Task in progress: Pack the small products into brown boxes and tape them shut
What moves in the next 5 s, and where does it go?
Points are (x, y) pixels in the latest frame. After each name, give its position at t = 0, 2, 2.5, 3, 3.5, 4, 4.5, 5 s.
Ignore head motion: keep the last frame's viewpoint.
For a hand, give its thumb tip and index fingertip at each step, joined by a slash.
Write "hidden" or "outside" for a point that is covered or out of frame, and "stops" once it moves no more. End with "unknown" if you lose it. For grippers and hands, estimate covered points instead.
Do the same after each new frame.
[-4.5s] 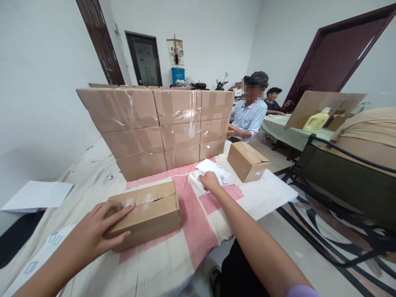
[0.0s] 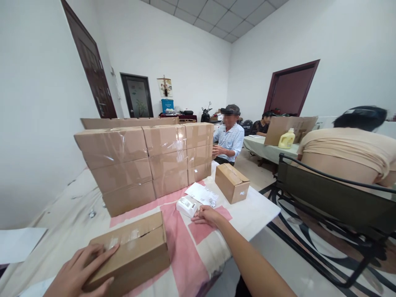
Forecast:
taped brown cardboard box: (131, 254) (119, 260) (119, 260) (122, 258) (134, 260) (132, 263) (137, 260) (133, 265)
small white sticker label: (197, 212) hidden (135, 295) (149, 246) (158, 211) hidden hidden hidden
right hand: (194, 216)/(200, 211) (145, 288)/(139, 266) outside (151, 268)/(150, 272) (163, 212)/(166, 218) (140, 226)/(149, 228) (138, 232)/(151, 226) (168, 219)/(172, 219)

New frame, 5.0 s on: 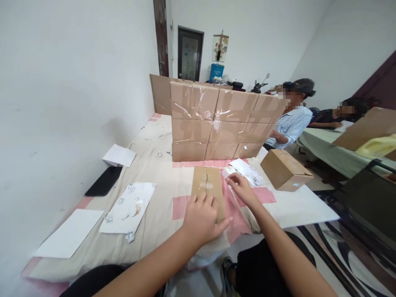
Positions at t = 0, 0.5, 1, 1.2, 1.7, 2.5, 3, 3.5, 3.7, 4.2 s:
taped brown cardboard box: (208, 196) (207, 194) (188, 194) (190, 193) (190, 195) (199, 197) (207, 195) (214, 197) (220, 200) (332, 218)
left hand: (229, 215)/(214, 205) (203, 213)/(206, 204) (165, 194)/(168, 176) (164, 196)/(169, 178) (166, 198)/(168, 183) (174, 200)/(175, 186) (179, 201)/(180, 187) (187, 200)/(191, 187) (193, 198)/(197, 187) (199, 203)/(204, 190)
right hand: (228, 177)/(229, 179) (225, 195)/(224, 182) (215, 213)/(217, 174) (211, 213)/(215, 168) (209, 218)/(211, 173) (219, 221)/(219, 178) (225, 218)/(226, 178) (234, 223)/(233, 185) (239, 225)/(239, 187) (337, 238)/(375, 237)

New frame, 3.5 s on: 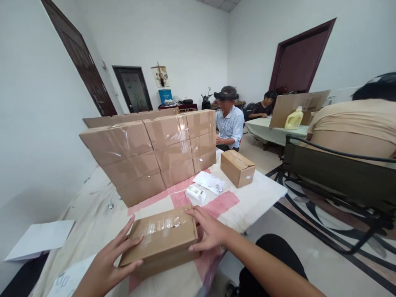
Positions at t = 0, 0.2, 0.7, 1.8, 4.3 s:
taped brown cardboard box: (162, 241) (167, 240) (274, 202) (244, 170) hidden
left hand: (137, 257)/(140, 238) (142, 253)/(146, 234) (158, 250)/(164, 230) (165, 252)/(167, 236) (108, 201)/(86, 204)
right hand: (193, 258)/(185, 212) (196, 259)/(190, 212) (280, 221)/(302, 205) (245, 176)/(257, 167) unknown

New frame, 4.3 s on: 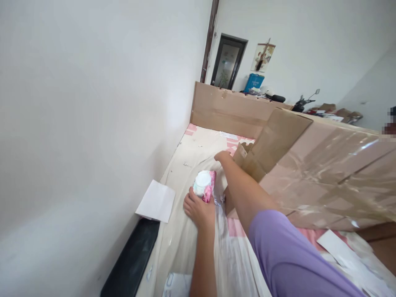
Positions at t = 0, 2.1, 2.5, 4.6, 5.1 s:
brown cardboard box with open flaps: (243, 157) (203, 169) (192, 170) (205, 209) (205, 209)
pink and teal wet wipes pack: (204, 185) (185, 185) (164, 217) (181, 267) (181, 267)
left hand: (208, 197)/(191, 189) (192, 199)/(178, 193) (218, 199)/(200, 182) unknown

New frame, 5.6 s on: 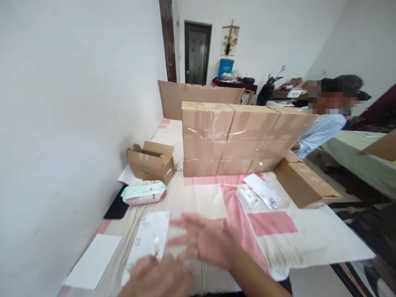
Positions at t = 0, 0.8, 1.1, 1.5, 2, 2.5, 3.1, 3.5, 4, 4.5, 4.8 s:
brown cardboard box with open flaps: (152, 163) (150, 159) (224, 214) (260, 274) outside outside outside outside outside outside outside
pink and teal wet wipes pack: (144, 193) (144, 197) (166, 205) (218, 224) (232, 218) (251, 252) (246, 234) (246, 227) (237, 226) (230, 228) (232, 231)
right hand: (211, 219)/(179, 213) (161, 186)/(162, 169) (229, 223)/(224, 208) (245, 256)/(253, 249) (260, 279)/(271, 277) (267, 264)/(270, 271) (266, 250)/(258, 232) (251, 241)/(253, 228) (245, 236)/(239, 238) (239, 226)/(247, 232) (241, 236)/(240, 224)

